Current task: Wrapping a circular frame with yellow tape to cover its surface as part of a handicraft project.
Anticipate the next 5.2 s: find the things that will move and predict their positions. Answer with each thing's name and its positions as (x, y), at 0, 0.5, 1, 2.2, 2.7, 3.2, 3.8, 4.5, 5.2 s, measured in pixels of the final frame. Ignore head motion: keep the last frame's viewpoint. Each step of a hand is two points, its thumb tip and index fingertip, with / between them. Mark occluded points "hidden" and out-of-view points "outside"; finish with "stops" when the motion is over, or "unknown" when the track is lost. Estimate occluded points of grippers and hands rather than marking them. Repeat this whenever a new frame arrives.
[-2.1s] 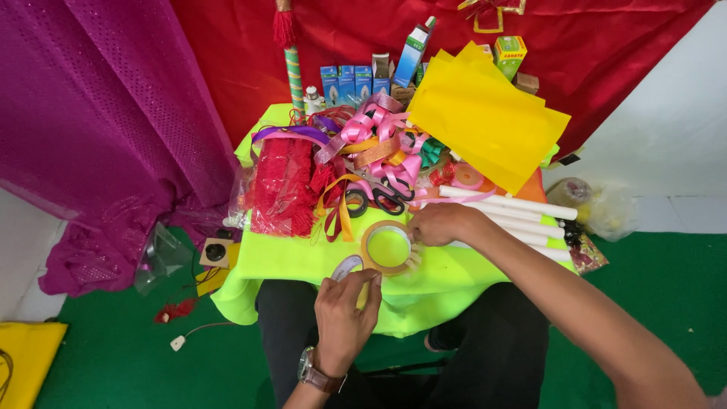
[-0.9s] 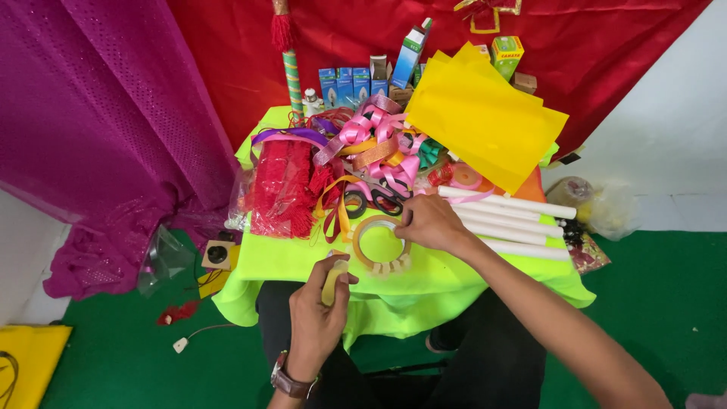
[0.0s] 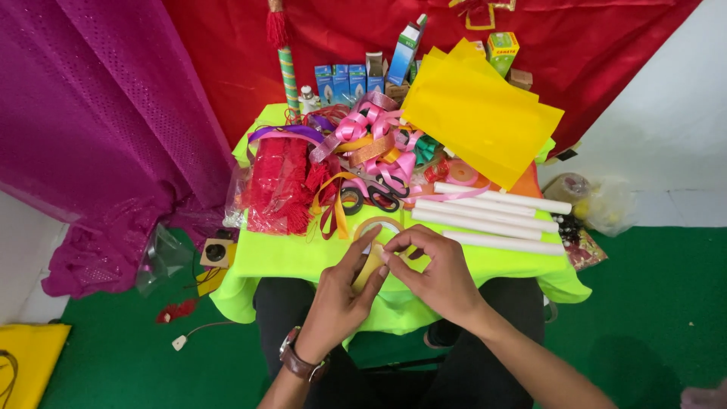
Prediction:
yellow masking tape roll: (368, 265) (379, 274) (380, 275) (369, 269) (376, 271) (366, 261) (327, 258) (331, 261) (389, 274)
left hand: (384, 274)/(380, 229) (385, 280)/(397, 258) (399, 285)/(396, 285) (399, 290)/(400, 282) (398, 282)/(398, 272) (396, 275)/(396, 264) (349, 265)/(353, 253) (355, 268)/(356, 256) (396, 286)/(401, 241)
right hand: (385, 261)/(387, 254) (403, 272)/(404, 264) (414, 283)/(413, 264) (410, 286)/(409, 284) (412, 282)/(412, 272) (405, 268)/(402, 267) (414, 249)/(412, 254) (409, 249)/(427, 260) (405, 275)/(409, 260)

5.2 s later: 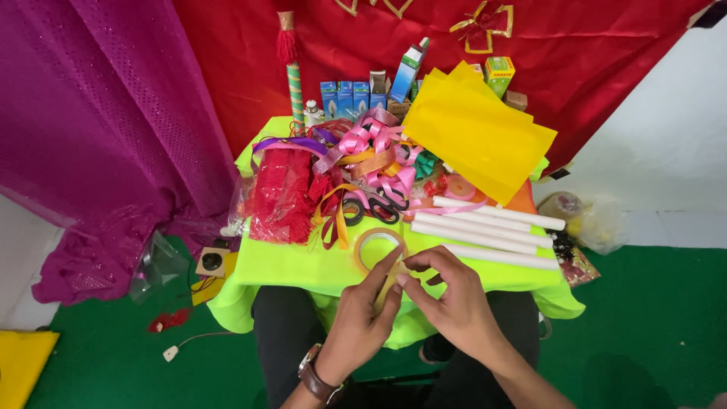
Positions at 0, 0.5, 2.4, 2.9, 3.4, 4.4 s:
yellow masking tape roll: (389, 282) (383, 280) (382, 286) (408, 237) (373, 203) (384, 242)
left hand: (395, 294)/(401, 249) (399, 299)/(407, 267) (407, 301)/(405, 296) (413, 241)/(416, 227) (387, 211)/(386, 189) (404, 258)/(409, 231)

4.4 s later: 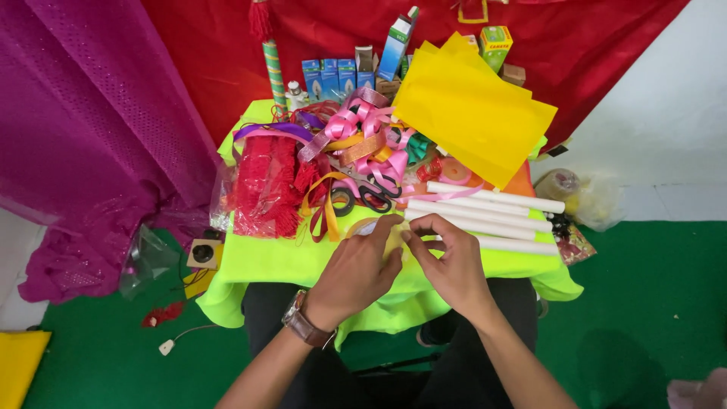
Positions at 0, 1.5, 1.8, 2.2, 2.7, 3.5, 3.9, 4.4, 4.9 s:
yellow masking tape roll: (377, 236) (362, 225) (368, 225) (369, 231) (355, 222) (334, 233) (338, 234) (357, 240) (370, 236)
left hand: (398, 253)/(402, 224) (398, 235)/(392, 239) (389, 227)/(390, 230) (391, 236)/(394, 233) (384, 225)/(389, 227) (355, 233)/(359, 231) (359, 233)/(362, 231) (362, 245)/(370, 218) (379, 251)/(382, 210)
right hand: (405, 235)/(406, 232) (403, 233)/(398, 241) (412, 221)/(402, 229) (400, 230)/(398, 242) (395, 218)/(385, 234) (404, 239)/(405, 248) (402, 242)/(416, 246) (374, 235)/(373, 221) (384, 232)/(382, 228)

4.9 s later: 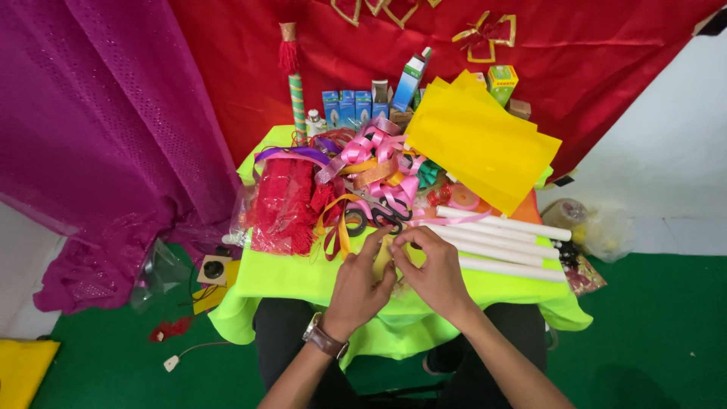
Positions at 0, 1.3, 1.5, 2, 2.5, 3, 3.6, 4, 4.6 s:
yellow masking tape roll: (382, 254) (374, 251) (375, 253) (374, 252) (375, 252) (376, 257) (370, 238) (375, 247) (376, 245)
left hand: (390, 269)/(393, 229) (393, 250)/(397, 254) (395, 254)/(398, 257) (397, 257)/(393, 259) (399, 255)/(393, 263) (397, 258)/(394, 265) (395, 247)/(399, 249) (398, 252)/(399, 248) (400, 252)/(404, 252)
right hand: (395, 251)/(393, 247) (408, 252)/(406, 245) (412, 251)/(406, 249) (409, 255)/(405, 258) (407, 254)/(407, 262) (403, 256)/(408, 268) (414, 247)/(406, 256) (404, 249)/(403, 258) (405, 247)/(407, 266)

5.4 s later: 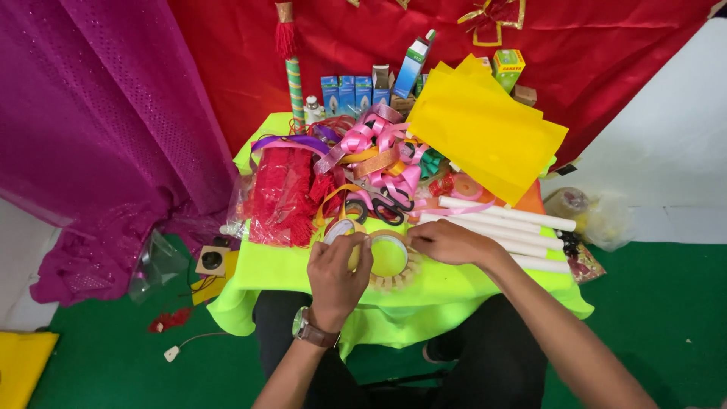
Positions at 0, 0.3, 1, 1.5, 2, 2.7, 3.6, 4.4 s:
yellow masking tape roll: (343, 240) (344, 240) (360, 253) (376, 243) (378, 237) (367, 252) (374, 246) (376, 244)
left hand: (365, 240)/(366, 239) (366, 242)/(367, 241) (373, 243)/(375, 236) (382, 248)/(391, 217) (401, 255)/(410, 235) (398, 254)/(396, 262) (400, 251)/(398, 256) (401, 249)/(402, 252)
right hand: (414, 243)/(416, 252) (410, 243)/(414, 252) (409, 231)/(423, 237) (385, 238)/(390, 229) (408, 238)/(407, 239) (412, 255)/(410, 253) (419, 247)/(411, 252) (408, 241)/(406, 258)

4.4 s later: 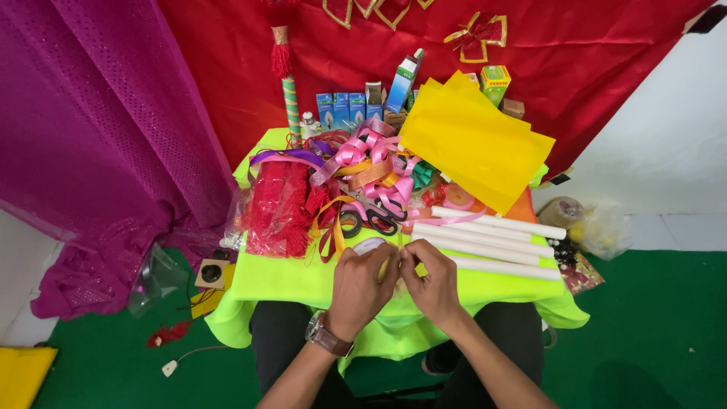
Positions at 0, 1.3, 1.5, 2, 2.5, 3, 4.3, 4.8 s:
yellow masking tape roll: (371, 252) (338, 253) (338, 253) (331, 252) (291, 259) (286, 259) (291, 254) (353, 273)
brown ring with tape tabs: (385, 267) (385, 267) (385, 267) (385, 267) (380, 265) (423, 283) (379, 262) (380, 268)
left hand: (396, 256)/(397, 259) (359, 253)/(365, 249) (360, 253)/(364, 249) (351, 254)/(355, 249) (302, 241)/(307, 238) (295, 242)/(300, 237) (288, 257)/(297, 232) (358, 280)/(369, 245)
right hand: (403, 248)/(401, 265) (398, 247)/(399, 253) (401, 246)/(404, 251) (388, 245)/(396, 237) (381, 246)/(380, 238) (399, 275)/(387, 266) (400, 263)/(412, 254) (385, 253)/(381, 244)

